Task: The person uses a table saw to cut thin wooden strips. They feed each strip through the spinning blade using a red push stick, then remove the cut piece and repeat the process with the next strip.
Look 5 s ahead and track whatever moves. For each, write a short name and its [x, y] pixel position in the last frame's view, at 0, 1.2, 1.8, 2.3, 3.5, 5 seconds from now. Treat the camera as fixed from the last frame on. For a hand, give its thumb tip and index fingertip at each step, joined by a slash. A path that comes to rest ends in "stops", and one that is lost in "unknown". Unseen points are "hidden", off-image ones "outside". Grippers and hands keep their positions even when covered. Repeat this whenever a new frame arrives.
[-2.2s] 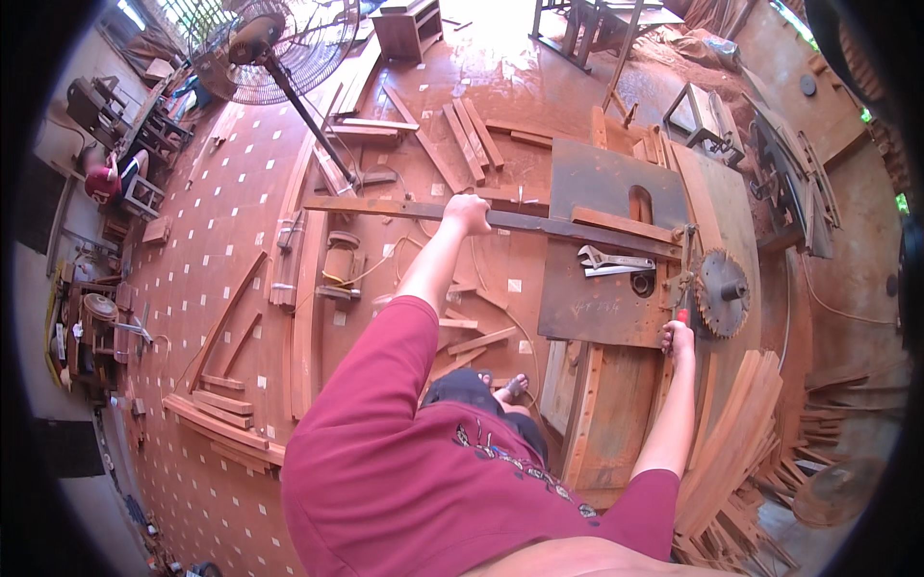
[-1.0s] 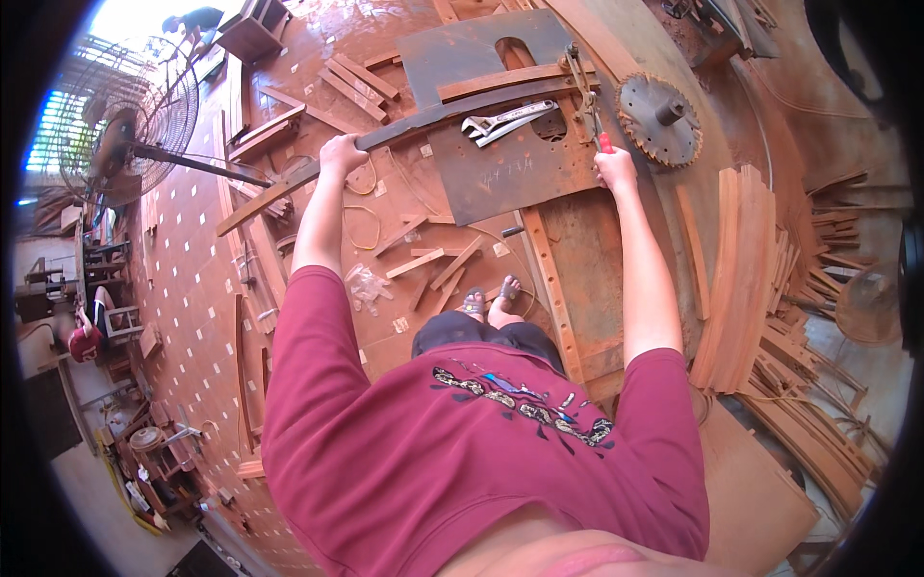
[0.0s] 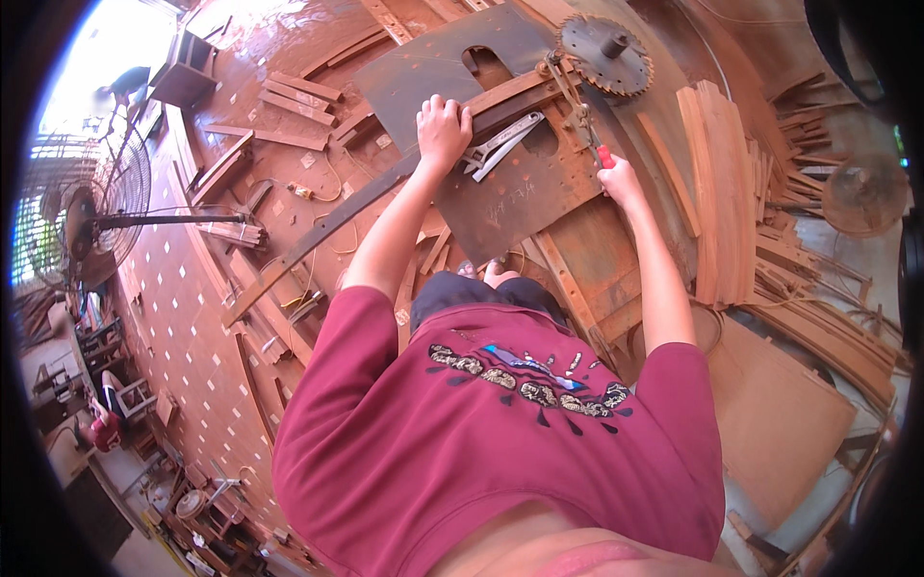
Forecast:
sliding metal saw table with long fence: [484, 133] [527, 208] [489, 136] [443, 85] [503, 159] [543, 234]
short wooden strip: [498, 95] [554, 173] [500, 96] [457, 40] [521, 118] [574, 201]
red-handled toggle clamp: [582, 118] [627, 183] [579, 115] [537, 56] [596, 130] [640, 224]
left hand: [469, 110]/[458, 111] [525, 181]/[502, 180] [474, 108]/[450, 109] [436, 57]/[414, 61] [495, 130]/[466, 129] [541, 219]/[520, 218]
right hand: [600, 173]/[596, 168] [637, 237]/[634, 242] [598, 166]/[600, 172] [559, 103]/[559, 113] [612, 193]/[615, 198] [647, 280]/[643, 275]

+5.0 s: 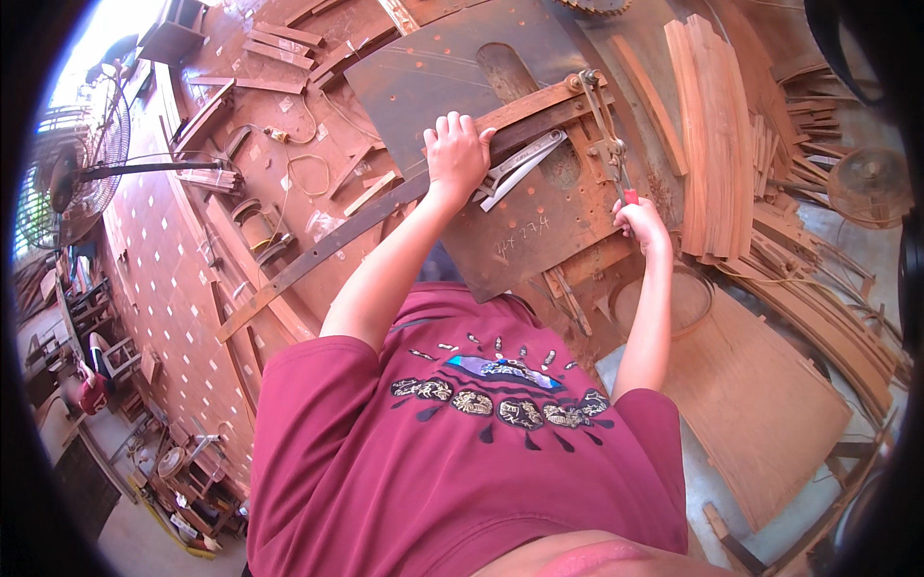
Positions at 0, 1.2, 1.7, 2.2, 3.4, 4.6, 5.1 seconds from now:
sliding metal saw table with long fence: [494, 151] [402, 6] [407, 9] [439, 61] [476, 130] outside [413, 18]
short wooden strip: [523, 107] outside outside [458, 14] [508, 83] outside outside
red-handled toggle clamp: [612, 150] outside outside [547, 32] [604, 125] outside outside
left hand: [490, 132]/[467, 131] outside outside [428, 29]/[409, 34] [481, 105]/[456, 103] outside outside/[380, 3]
right hand: [620, 215]/[615, 210] [512, 21]/[517, 24] [516, 23]/[518, 26] [567, 92]/[563, 91] [606, 174]/[609, 181] [506, 2]/[512, 15] [526, 25]/[529, 34]

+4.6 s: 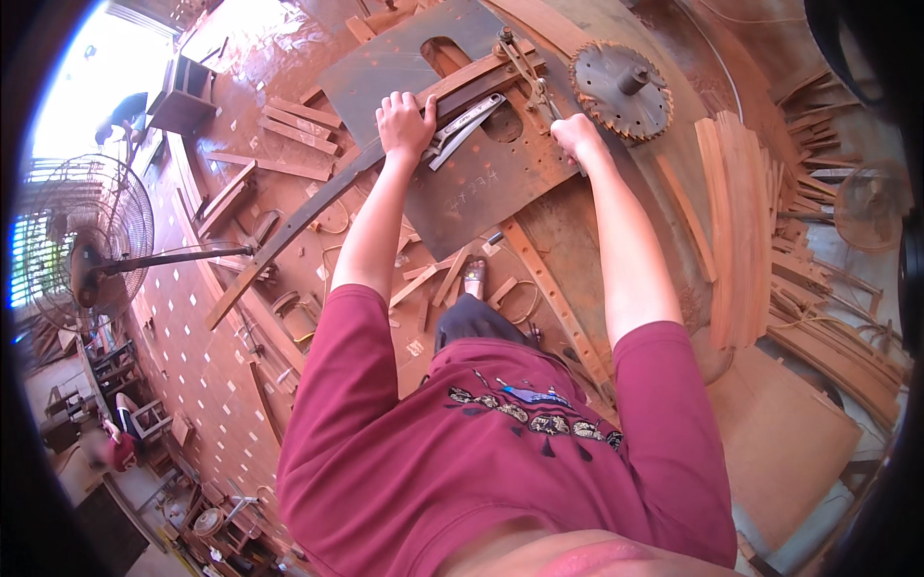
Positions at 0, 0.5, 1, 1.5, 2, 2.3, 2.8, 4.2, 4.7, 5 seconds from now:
sliding metal saw table with long fence: [450, 123] [466, 148] [540, 254] [557, 287] [550, 275] [521, 236] [473, 156] [496, 191] [553, 280] [557, 288]
short wooden strip: [462, 76] [482, 98] [563, 215] [583, 251] [579, 240] [543, 190] [487, 107] [514, 138] [581, 245] [586, 258]
red-handled toggle clamp: [539, 89] [559, 113] [637, 234] [654, 266] [649, 253] [624, 207] [571, 121] [595, 159] [652, 265] [656, 271]
left hand: [434, 97]/[411, 102] [453, 122]/[427, 125] [536, 239]/[512, 235] [555, 274]/[534, 270] [551, 265]/[529, 262] [516, 214]/[493, 214] [461, 132]/[439, 133] [485, 162]/[458, 161] [554, 268]/[532, 264] [545, 280]/[543, 267]
right hand: [559, 129]/[566, 144] [578, 154]/[581, 164] [642, 272]/[647, 281] [657, 302]/[660, 310] [651, 290]/[649, 297] [641, 247]/[647, 239] [592, 159]/[603, 154] [615, 201]/[617, 196] [668, 298]/[667, 291] [671, 309]/[671, 298]

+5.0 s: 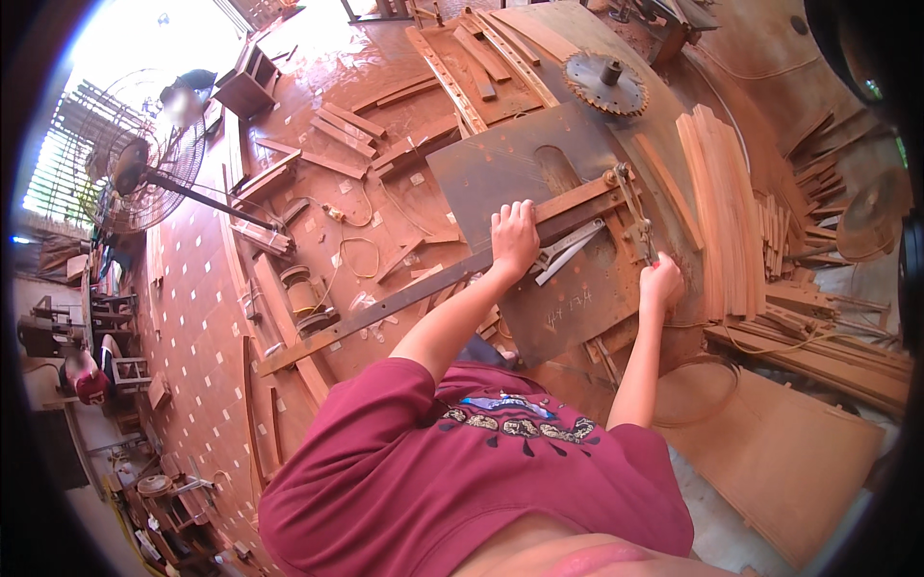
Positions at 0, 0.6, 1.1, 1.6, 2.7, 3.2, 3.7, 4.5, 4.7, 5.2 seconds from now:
sliding metal saw table with long fence: [543, 231] [515, 191] [484, 132] [468, 110] [510, 170] [544, 234] [550, 230] [499, 159] [486, 134] [465, 106]
short wooden strip: [569, 199] [541, 157] [495, 95] [474, 75] [523, 133] [561, 198] [566, 201] [511, 121] [496, 98] [475, 74]
red-handled toggle clamp: [640, 228] [611, 184] [566, 112] [544, 84] [594, 151] [636, 225] [637, 233] [584, 145] [564, 115] [540, 87]
left hand: [531, 217]/[530, 206] [501, 175]/[503, 166] [458, 108]/[456, 91] [438, 89]/[433, 74] [484, 146]/[483, 145] [522, 215]/[519, 212] [524, 221]/[522, 216] [476, 136]/[474, 135] [459, 111]/[459, 107] [442, 86]/[441, 85]
right hand: [657, 266]/[657, 257] [631, 214]/[630, 208] [576, 138]/[579, 143] [555, 106]/[558, 119] [606, 182]/[611, 184] [647, 258]/[647, 251] [649, 261]/[652, 258] [596, 170]/[602, 160] [575, 139]/[580, 133] [550, 107]/[554, 111]

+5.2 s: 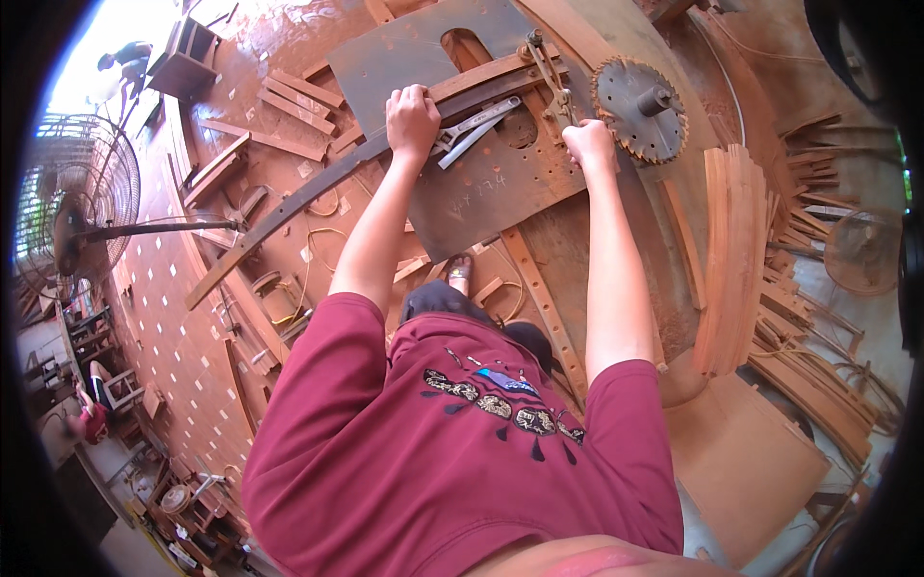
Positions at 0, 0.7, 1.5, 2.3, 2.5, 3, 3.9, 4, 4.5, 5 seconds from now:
sliding metal saw table with long fence: [459, 124] [476, 144] [552, 278] [549, 282] [543, 263] [499, 177] [464, 121] [461, 120] [476, 140] [530, 236]
short wooden strip: [474, 78] [493, 99] [582, 257] [582, 259] [574, 239] [520, 136] [481, 77] [478, 76] [493, 90] [551, 195]
red-handled toggle clamp: [560, 101] [578, 124] [644, 286] [650, 287] [644, 270] [605, 168] [568, 102] [564, 97] [587, 115] [637, 221]
left hand: [427, 95]/[426, 92] [448, 118]/[443, 116] [532, 279]/[528, 276] [535, 281]/[533, 277] [527, 258]/[522, 253] [472, 155]/[467, 151] [433, 94]/[429, 90] [433, 95]/[428, 90] [446, 110]/[440, 104] [505, 210]/[499, 203]
right hand: [573, 135]/[573, 133] [588, 165]/[590, 162] [643, 318]/[641, 304] [653, 316]/[651, 318] [647, 300]/[645, 301] [613, 206]/[610, 204] [575, 133]/[576, 144] [574, 133]/[575, 141] [589, 150]/[591, 155] [637, 254]/[636, 254]

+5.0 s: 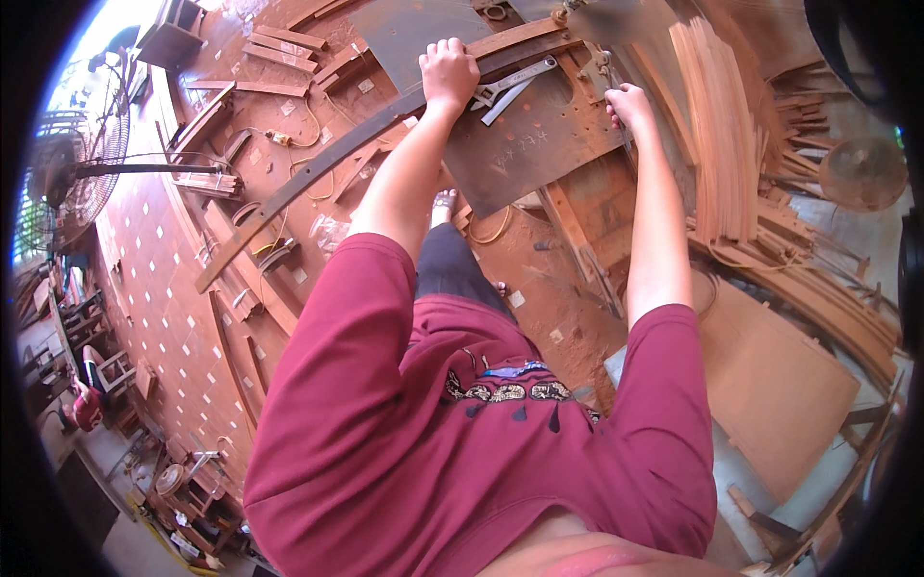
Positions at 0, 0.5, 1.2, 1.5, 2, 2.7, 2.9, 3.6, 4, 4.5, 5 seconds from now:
sliding metal saw table with long fence: [494, 79] [530, 139] [495, 89] [465, 42] [428, 1] [436, 2] [443, 19] [512, 124] [525, 132] [491, 88] [446, 22]
short wooden strip: [508, 38] [540, 96] [509, 46] [479, 6] outside outside outside [532, 82] [543, 95] [507, 47] outside
red-handled toggle clamp: [601, 62] [630, 128] [599, 69] [565, 25] outside outside outside [621, 106] [627, 123] [596, 73] outside
left hand: [465, 55]/[459, 51] [487, 114]/[486, 105] [458, 70]/[457, 62] [428, 29]/[428, 22] outside outside [407, 2]/outside [482, 101]/[483, 95] [492, 113]/[491, 106] [458, 68]/[457, 63] [415, 5]/[413, 4]
right hand: [607, 93]/[608, 97] [637, 157]/[634, 160] [610, 103]/[605, 104] [580, 54]/[576, 62] [536, 4]/[534, 11] [545, 1]/[545, 8] [558, 18]/[558, 25] [635, 142]/[629, 144] [634, 157]/[630, 162] [612, 108]/[613, 101] [564, 23]/[570, 20]

